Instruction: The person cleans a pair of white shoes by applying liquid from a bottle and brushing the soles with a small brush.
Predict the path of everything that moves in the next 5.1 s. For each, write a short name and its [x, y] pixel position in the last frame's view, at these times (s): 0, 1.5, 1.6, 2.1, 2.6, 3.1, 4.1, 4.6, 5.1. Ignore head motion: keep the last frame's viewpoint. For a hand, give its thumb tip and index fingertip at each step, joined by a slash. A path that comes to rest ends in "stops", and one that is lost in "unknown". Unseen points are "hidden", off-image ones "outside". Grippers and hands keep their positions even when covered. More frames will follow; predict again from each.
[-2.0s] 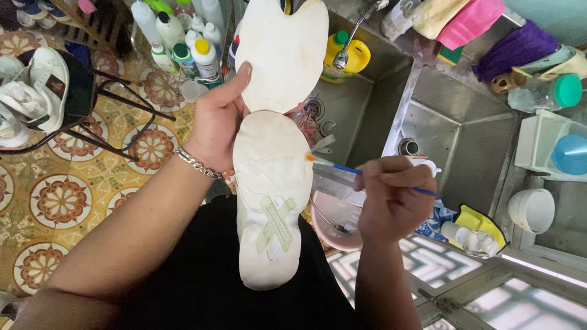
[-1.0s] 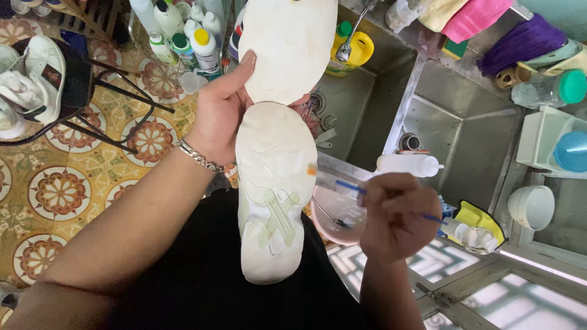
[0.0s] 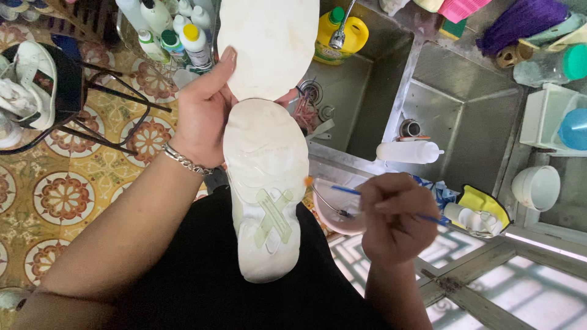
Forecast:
small blue paintbrush: [376, 198] [343, 208] [359, 187] [334, 208] [323, 211] [317, 209] [353, 203] [358, 184] [334, 190]
left hand: [226, 51]/[274, 49] [236, 51]/[290, 59] [238, 53]/[290, 59] [242, 56]/[286, 55] [245, 56]/[288, 59] [246, 58]/[289, 68] [244, 59]/[286, 64] [243, 57]/[287, 63] [248, 57]/[291, 67]
right hand: [364, 197]/[381, 207] [344, 194]/[364, 206] [348, 187]/[365, 198] [334, 206]/[347, 215] [317, 207]/[337, 214] [311, 212]/[331, 217] [333, 201]/[351, 207] [341, 181]/[358, 193] [325, 183]/[341, 199]

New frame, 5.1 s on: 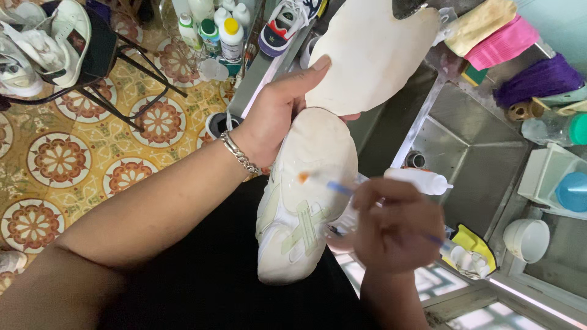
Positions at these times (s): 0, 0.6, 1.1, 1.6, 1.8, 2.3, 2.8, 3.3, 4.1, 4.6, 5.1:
small blue paintbrush: [374, 207] [371, 181] [368, 181] [367, 208] [368, 194] [378, 179] [372, 224] [372, 215] [409, 205] [391, 232] [408, 223]
left hand: [322, 62]/[354, 79] [329, 67]/[358, 91] [331, 67]/[360, 97] [327, 63]/[361, 88] [330, 62]/[362, 91] [322, 60]/[358, 76] [319, 58]/[353, 71] [320, 60]/[356, 68] [318, 54]/[358, 68] [313, 54]/[350, 62] [309, 52]/[347, 58]
right hand: [365, 198]/[383, 217] [360, 178]/[382, 187] [357, 180]/[377, 192] [354, 189]/[381, 199] [355, 186]/[381, 196] [365, 173]/[388, 187] [369, 202]/[388, 219] [364, 206]/[381, 218] [392, 198]/[408, 211] [388, 215]/[405, 227] [397, 215]/[416, 227]

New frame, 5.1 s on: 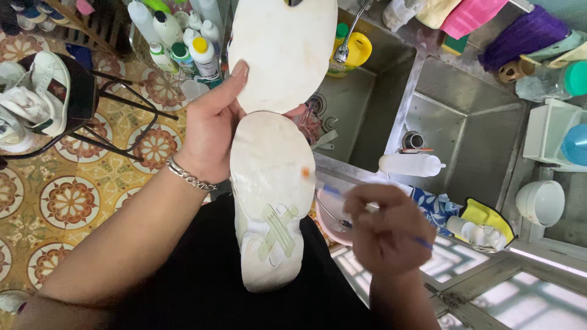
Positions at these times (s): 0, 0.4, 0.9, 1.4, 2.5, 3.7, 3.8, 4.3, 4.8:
white sneaker with peeled-back sole: [272, 162] [275, 162] [274, 164] [273, 168] [270, 169] [271, 164] [271, 164] [250, 156] [276, 160]
small blue paintbrush: [369, 211] [364, 226] [380, 240] [362, 224] [339, 189] [362, 146] [368, 154] [397, 203] hidden
left hand: [238, 65]/[283, 62] [241, 69]/[285, 63] [246, 69]/[295, 77] [250, 75]/[295, 80] [254, 76]/[297, 97] [243, 69]/[285, 78] [243, 72]/[284, 78] [222, 66]/[258, 66] [266, 77]/[292, 90]
right hand: [359, 205]/[376, 214] [352, 219]/[372, 227] [360, 228]/[379, 236] [343, 216]/[360, 224] [322, 174]/[351, 184] [350, 135]/[370, 151] [353, 135]/[370, 150] [397, 194]/[407, 182] [389, 161]/[410, 161]

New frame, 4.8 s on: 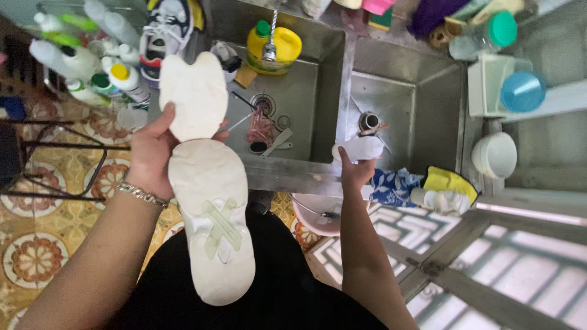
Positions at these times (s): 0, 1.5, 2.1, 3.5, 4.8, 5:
white sneaker with peeled-back sole: [207, 182] [197, 186] [201, 184] [195, 184] stops
translucent white squeeze bottle: [358, 149] outside outside outside outside outside
left hand: [170, 104]/[207, 108] [144, 101]/[176, 100] [151, 99]/[181, 99] [142, 97]/[177, 95] stops
right hand: [340, 149]/[360, 144] [181, 11]/[111, 3] [148, 20]/outside outside outside outside

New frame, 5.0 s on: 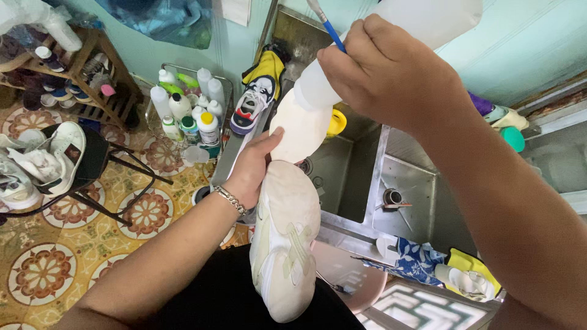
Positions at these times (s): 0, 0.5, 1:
small blue paintbrush: [337, 40] [336, 76] [370, 83]
translucent white squeeze bottle: [392, 41] [382, 77] [407, 90]
right hand: [343, 64]/[348, 57] [346, 98]/[331, 85] [371, 107]/[348, 90]

